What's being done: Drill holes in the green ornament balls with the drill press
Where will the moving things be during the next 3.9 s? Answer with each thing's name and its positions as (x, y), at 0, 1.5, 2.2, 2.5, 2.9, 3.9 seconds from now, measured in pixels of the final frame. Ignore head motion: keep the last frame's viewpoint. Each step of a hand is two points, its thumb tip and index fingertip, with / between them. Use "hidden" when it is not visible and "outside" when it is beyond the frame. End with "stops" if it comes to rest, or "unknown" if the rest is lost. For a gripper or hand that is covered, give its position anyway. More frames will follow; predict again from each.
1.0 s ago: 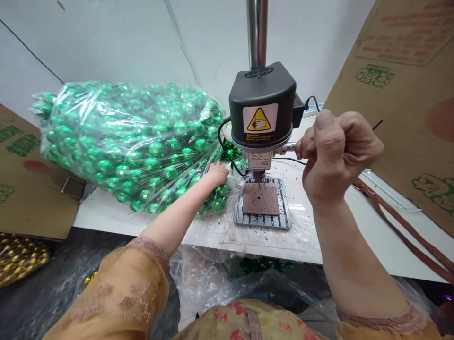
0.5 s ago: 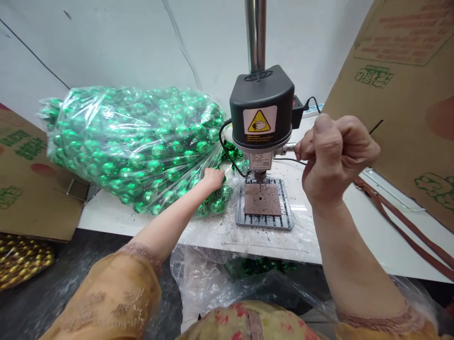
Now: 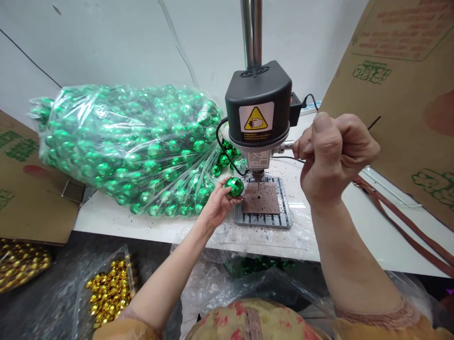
green ornament ball: (235, 188) (255, 189) (260, 192) stops
drill press lever with red knob: (304, 144) (307, 146) (305, 139) (301, 152) (297, 156) (297, 149)
left hand: (233, 185)/(231, 177) (261, 194)/(253, 180) (266, 200)/(259, 184) stops
right hand: (317, 117)/(318, 155) (316, 124)/(320, 161) (313, 105)/(323, 147) (314, 137)/(321, 174) (308, 145)/(323, 179) (314, 131)/(327, 169)

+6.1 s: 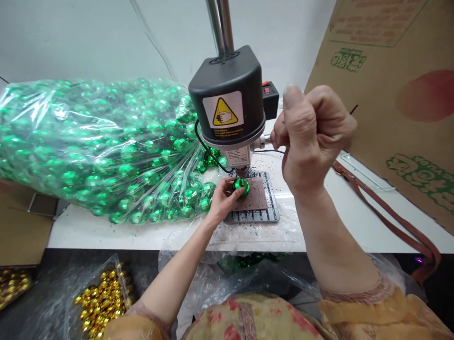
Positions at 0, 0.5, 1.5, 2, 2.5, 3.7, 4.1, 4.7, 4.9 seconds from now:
drill press lever with red knob: (282, 131) (281, 127) (277, 149) (276, 153) (276, 155) (276, 131) (276, 131) (280, 131) (282, 129)
left hand: (244, 186)/(237, 180) (247, 188)/(240, 180) (251, 194)/(244, 181) (252, 194)/(244, 181) (252, 194)/(243, 182) (213, 178)/(219, 173) (216, 163)/(217, 153) (232, 184)/(230, 180) (240, 184)/(235, 179)
right hand: (286, 85)/(300, 137) (278, 67)/(303, 118) (286, 135)/(300, 172) (281, 153)/(301, 181) (280, 167)/(298, 189) (287, 83)/(300, 126) (288, 85)/(296, 133) (288, 84)/(298, 132) (284, 86)/(297, 135)

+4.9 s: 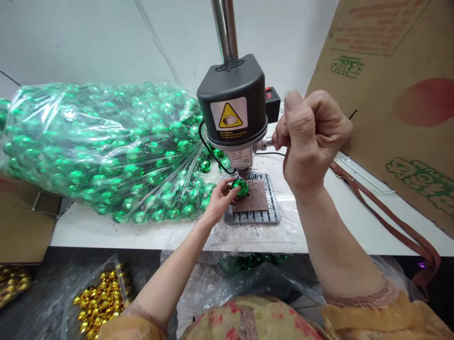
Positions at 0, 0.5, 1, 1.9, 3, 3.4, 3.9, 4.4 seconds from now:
green ornament ball: hidden hidden hidden hidden hidden hidden (228, 193) (239, 190)
drill press lever with red knob: (284, 132) (283, 133) (281, 148) (278, 155) (277, 139) (278, 139) (281, 142) (288, 142)
left hand: (242, 185)/(237, 180) (251, 196)/(245, 183) (252, 196)/(245, 183) (252, 196)/(245, 183) (220, 195)/(227, 188) (214, 170)/(215, 163) (228, 191)/(225, 181) (241, 188)/(239, 180)
right hand: (286, 94)/(297, 137) (287, 93)/(300, 139) (290, 134)/(300, 169) (282, 164)/(299, 187) (287, 104)/(299, 148) (288, 110)/(298, 151) (289, 111)/(298, 152) (293, 111)/(293, 152)

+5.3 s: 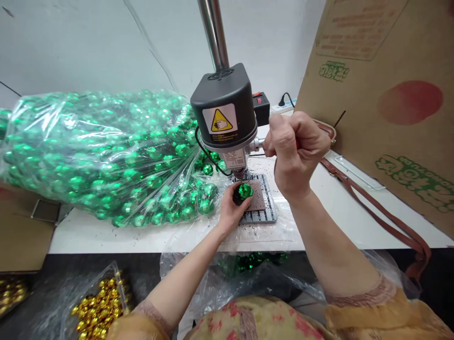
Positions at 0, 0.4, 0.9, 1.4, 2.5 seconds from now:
green ornament ball: (245, 192) (246, 191) (246, 192) (246, 192) (253, 253)
drill press lever with red knob: (272, 142) (271, 147) (269, 153) (270, 155) (263, 129)
left hand: (250, 196)/(241, 184) (250, 197)/(241, 185) (252, 197)/(241, 185) (252, 197)/(241, 185) (257, 269)/(260, 260)
right hand: (273, 116)/(282, 153) (274, 129)/(285, 164) (273, 147)/(289, 176) (273, 161)/(289, 183) (260, 82)/(285, 115)

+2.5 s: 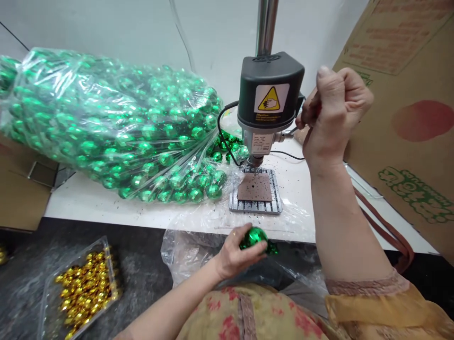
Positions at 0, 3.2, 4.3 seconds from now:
clear plastic collection bag: (245, 259) (249, 290) (256, 310)
left hand: (258, 253)/(262, 244) (185, 275)/(183, 267) (191, 284)/(183, 284)
right hand: (326, 63)/(326, 104) (307, 247)/(306, 235) (346, 259)/(337, 253)

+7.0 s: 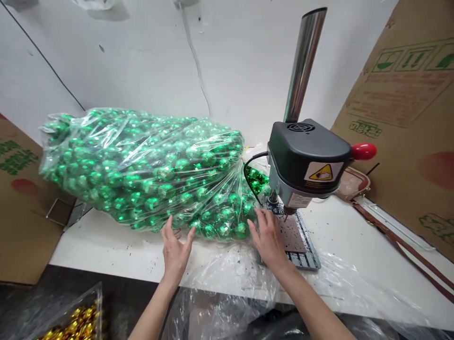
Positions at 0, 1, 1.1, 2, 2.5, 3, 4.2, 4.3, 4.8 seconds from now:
green ornament ball: hidden hidden hidden hidden hidden (250, 213) (263, 236) (264, 236) (273, 223)
large plastic bag full of green balls: (150, 172) (150, 173) (150, 173) (153, 175) (162, 171) stops
left hand: (194, 226)/(171, 213) (230, 220)/(233, 211) (236, 219)/(239, 212) (244, 220)/(247, 212) (246, 223)/(254, 214) (243, 206)/(247, 202) (269, 234)/(258, 221) (269, 234)/(258, 222) (279, 224)/(267, 213)
right hand: (248, 221)/(250, 208) (225, 246)/(222, 231) (227, 247)/(223, 233) (242, 241)/(239, 243) (261, 285)/(259, 288) (307, 264)/(301, 262) unknown

